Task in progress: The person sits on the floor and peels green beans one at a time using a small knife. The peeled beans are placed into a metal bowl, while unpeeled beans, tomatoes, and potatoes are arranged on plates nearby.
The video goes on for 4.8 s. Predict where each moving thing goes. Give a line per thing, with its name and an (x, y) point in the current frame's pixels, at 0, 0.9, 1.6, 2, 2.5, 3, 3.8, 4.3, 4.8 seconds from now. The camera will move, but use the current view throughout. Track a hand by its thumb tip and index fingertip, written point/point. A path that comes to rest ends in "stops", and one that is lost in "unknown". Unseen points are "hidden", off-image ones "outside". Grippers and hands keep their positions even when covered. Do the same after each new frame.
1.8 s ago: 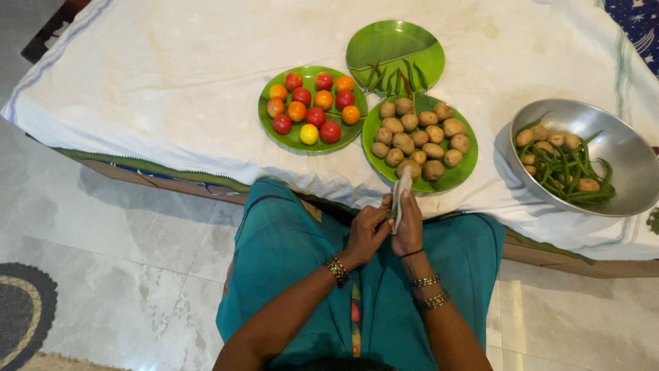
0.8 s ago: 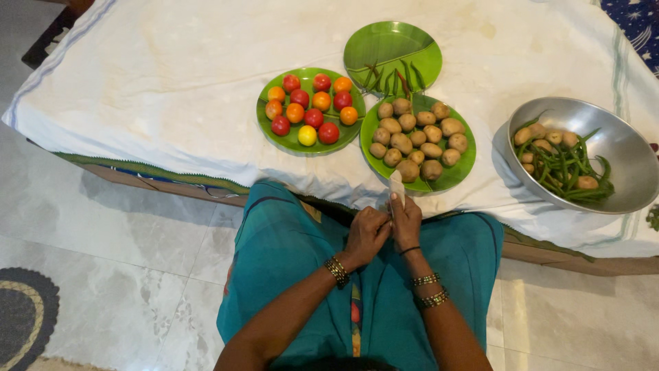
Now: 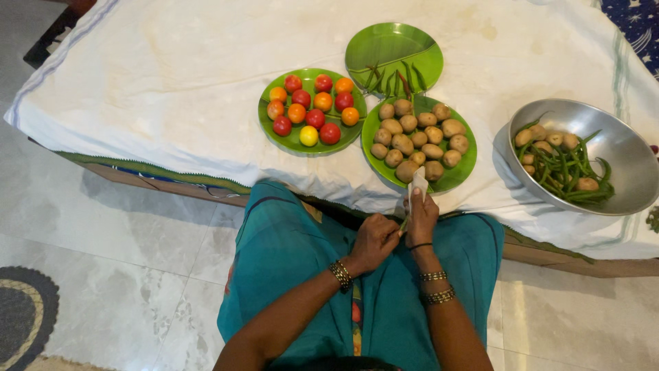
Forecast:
white tissue: (418, 185) (403, 190) (405, 187) (417, 185) (441, 186) (389, 190) (437, 186) (405, 190) (411, 191)
green chili pod: (404, 223) (392, 202) (398, 219) (405, 220) (416, 225) (415, 226) (413, 226) (392, 199) (403, 224)
left hand: (401, 234)/(393, 236) (387, 218)/(383, 217) (396, 228)/(392, 229) (400, 232)/(395, 233) (405, 241)/(400, 240) (385, 221)/(383, 220) (404, 240)/(400, 240) (385, 220)/(381, 220) (398, 234)/(396, 231)
right hand: (417, 188)/(407, 196) (405, 193)/(397, 203) (405, 192)/(396, 199) (417, 189)/(408, 193) (442, 186)/(430, 193) (389, 196)/(387, 193) (437, 187)/(427, 195) (406, 193)/(399, 199) (407, 192)/(402, 202)

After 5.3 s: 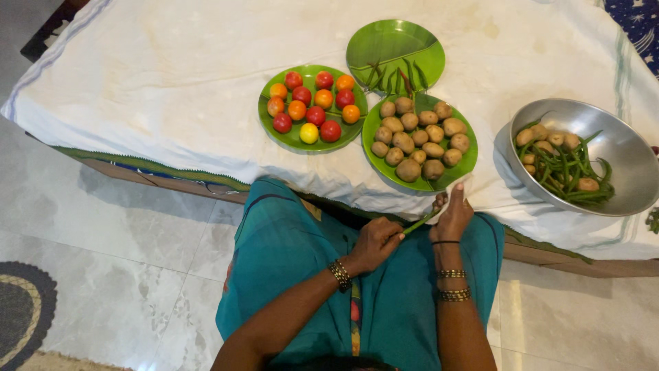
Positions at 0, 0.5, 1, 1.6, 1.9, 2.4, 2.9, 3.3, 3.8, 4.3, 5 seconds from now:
white tissue: (453, 191) (387, 192) (423, 187) (434, 190) (388, 195) (405, 194) (400, 196) (400, 197) (411, 196) (469, 189) (477, 179)
green chili pod: (420, 222) (414, 223) (408, 224) (397, 199) hidden hidden hidden hidden (400, 226) (373, 92) (376, 66)
left hand: (402, 236)/(399, 234) (383, 220)/(379, 221) (402, 235)/(397, 234) (387, 220)/(385, 218) (385, 223)/(381, 224) (395, 229)/(395, 227) (396, 237)/(395, 235) (397, 242)/(392, 241) (396, 233)/(392, 232) (367, 119)/(363, 117) (365, 67)/(362, 65)
right hand: (460, 184)/(449, 193) (380, 204)/(379, 201) (422, 186)/(414, 196) (438, 186)/(426, 194) (383, 198)/(383, 208) (405, 190)/(397, 201) (398, 195)/(395, 209) (398, 197)/(396, 212) (410, 195)/(404, 207) (486, 172)/(471, 180) (487, 165)/(474, 171)

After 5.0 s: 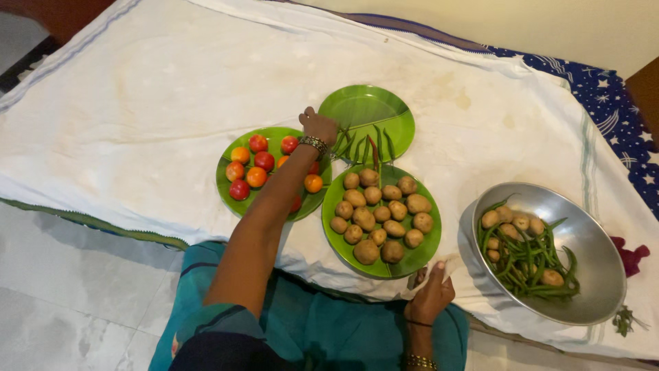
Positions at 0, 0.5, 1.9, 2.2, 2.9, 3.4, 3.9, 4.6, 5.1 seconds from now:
white tissue: (430, 276) (424, 262) (416, 248) (421, 244) (406, 288) (405, 301) (327, 311) (343, 307) (332, 303)
green chili pod: hidden hidden (566, 241) (563, 234) (535, 239) (379, 306) (348, 300) (308, 292) (336, 290)
left hand: (329, 134)/(327, 131) (478, 210)/(485, 202) (564, 251)/(561, 239) (566, 241)/(563, 228) (514, 214)/(520, 215) (365, 309)/(372, 301) (298, 334)/(307, 322) (284, 290)/(285, 287) (320, 317)/(315, 319)
right hand: (441, 262)/(428, 266) (424, 261)/(412, 266) (404, 266)/(402, 262) (412, 269)/(406, 264) (426, 267)/(413, 269) (408, 300)/(392, 295) (321, 316)/(320, 323) (336, 307)/(341, 312) (329, 292)/(329, 290)

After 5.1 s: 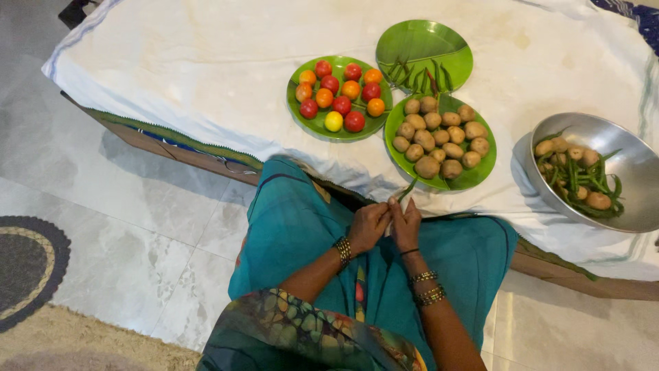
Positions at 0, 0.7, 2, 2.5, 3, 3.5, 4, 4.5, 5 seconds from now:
white tissue: (395, 210) (445, 194) (406, 200) (396, 198) (406, 199) (407, 199) (418, 201) (434, 198) (428, 194)
green chili pod: (407, 191) (410, 202) hidden hidden hidden hidden hidden (410, 224) (408, 223)
left hand: (392, 212)/(386, 215) (394, 215)/(389, 226) (394, 230)/(387, 229) (390, 221)/(391, 218) (394, 218)/(389, 220) (395, 220)/(389, 226) (398, 229)/(393, 232) (404, 234)/(397, 235) (402, 233)/(393, 234)
right hand: (393, 200)/(392, 201) (448, 191)/(441, 191) (405, 194)/(402, 202) (392, 196)/(392, 201) (402, 198)/(401, 203) (403, 197)/(402, 203) (415, 199)/(412, 205) (431, 195)/(423, 203) (422, 193)/(417, 196)

